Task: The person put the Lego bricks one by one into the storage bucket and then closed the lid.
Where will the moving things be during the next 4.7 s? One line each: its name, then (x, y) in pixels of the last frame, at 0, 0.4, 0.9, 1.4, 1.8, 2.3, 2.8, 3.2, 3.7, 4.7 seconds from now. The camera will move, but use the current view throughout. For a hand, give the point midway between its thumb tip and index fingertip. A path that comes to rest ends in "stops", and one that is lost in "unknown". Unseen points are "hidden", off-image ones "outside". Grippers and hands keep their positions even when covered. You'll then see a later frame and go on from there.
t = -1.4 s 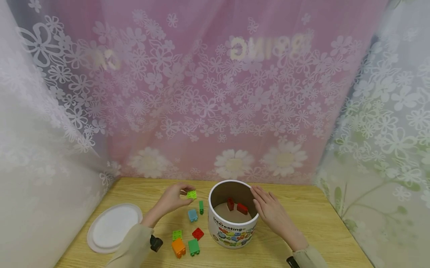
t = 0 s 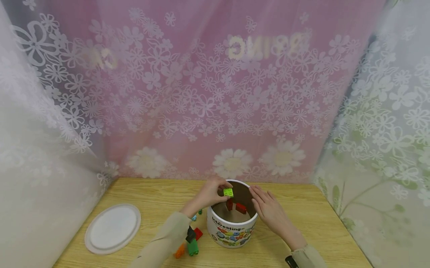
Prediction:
lime green Lego brick: (228, 192) (229, 193) (220, 215) stops
light blue Lego brick: (194, 218) (194, 218) (194, 218) (194, 218) (194, 218) (194, 218) (194, 218) (192, 215) (190, 211) (195, 191)
left hand: (235, 192) (236, 192) (233, 186) (219, 181) (208, 182) (202, 193) (198, 208) (199, 215) (198, 211) (203, 190)

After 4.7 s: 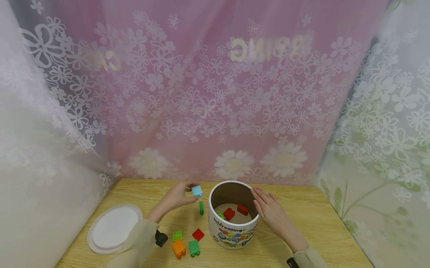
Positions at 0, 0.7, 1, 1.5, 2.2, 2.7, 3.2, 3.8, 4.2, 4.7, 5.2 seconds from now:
light blue Lego brick: (197, 191) (218, 187) (228, 190) (234, 195) (248, 218) stops
left hand: (204, 191) (225, 187) (234, 190) (240, 195) (242, 192) (231, 184) (216, 181) (196, 196) (185, 214) (181, 233) (186, 234)

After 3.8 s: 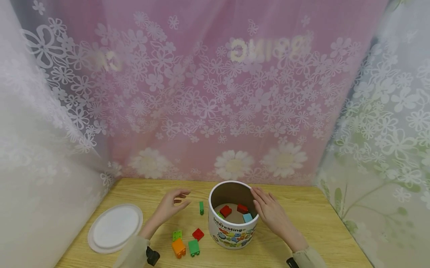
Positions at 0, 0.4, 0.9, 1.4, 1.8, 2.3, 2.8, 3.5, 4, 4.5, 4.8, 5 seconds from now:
lime green Lego brick: (177, 235) (177, 235) (177, 235) (179, 234) (177, 222) (180, 206) (190, 197) (215, 190) (229, 192) (234, 196) (235, 198) (235, 200)
left hand: (196, 196) (185, 214) (181, 233) (186, 234) (184, 223) (188, 206) (199, 197) (222, 189) (235, 192) (240, 196) stops

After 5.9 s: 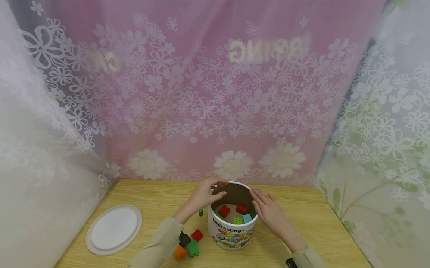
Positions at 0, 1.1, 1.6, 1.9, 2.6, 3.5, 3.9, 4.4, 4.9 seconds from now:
orange Lego brick: (179, 252) (179, 252) (179, 252) (179, 248) (181, 234) (193, 205) (201, 199) (215, 194) (229, 194)
left hand: (232, 188) (200, 207) (193, 232) (188, 246) (187, 231) (198, 205) (207, 198) (221, 193) (233, 194)

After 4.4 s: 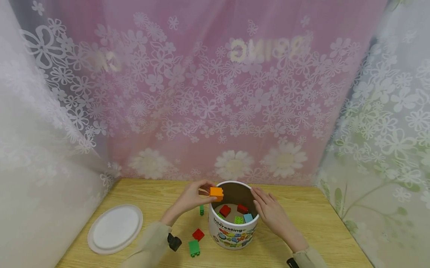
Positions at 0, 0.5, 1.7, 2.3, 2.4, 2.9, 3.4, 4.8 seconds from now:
orange Lego brick: (216, 194) (230, 194) (235, 211) stops
left hand: (222, 193) (234, 194) (231, 184) (220, 185) (218, 186) (209, 198) (203, 222) (201, 247)

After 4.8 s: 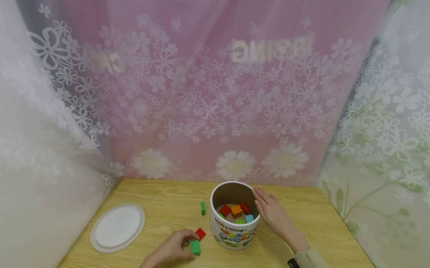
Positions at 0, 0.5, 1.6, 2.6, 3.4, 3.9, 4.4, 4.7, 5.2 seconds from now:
square green Lego brick: (195, 247) (191, 223) (209, 196) (228, 194) (230, 218) stops
left hand: (203, 247) (199, 222) (215, 196) (234, 194) (232, 187) (221, 185) (208, 198) (208, 214) (209, 231)

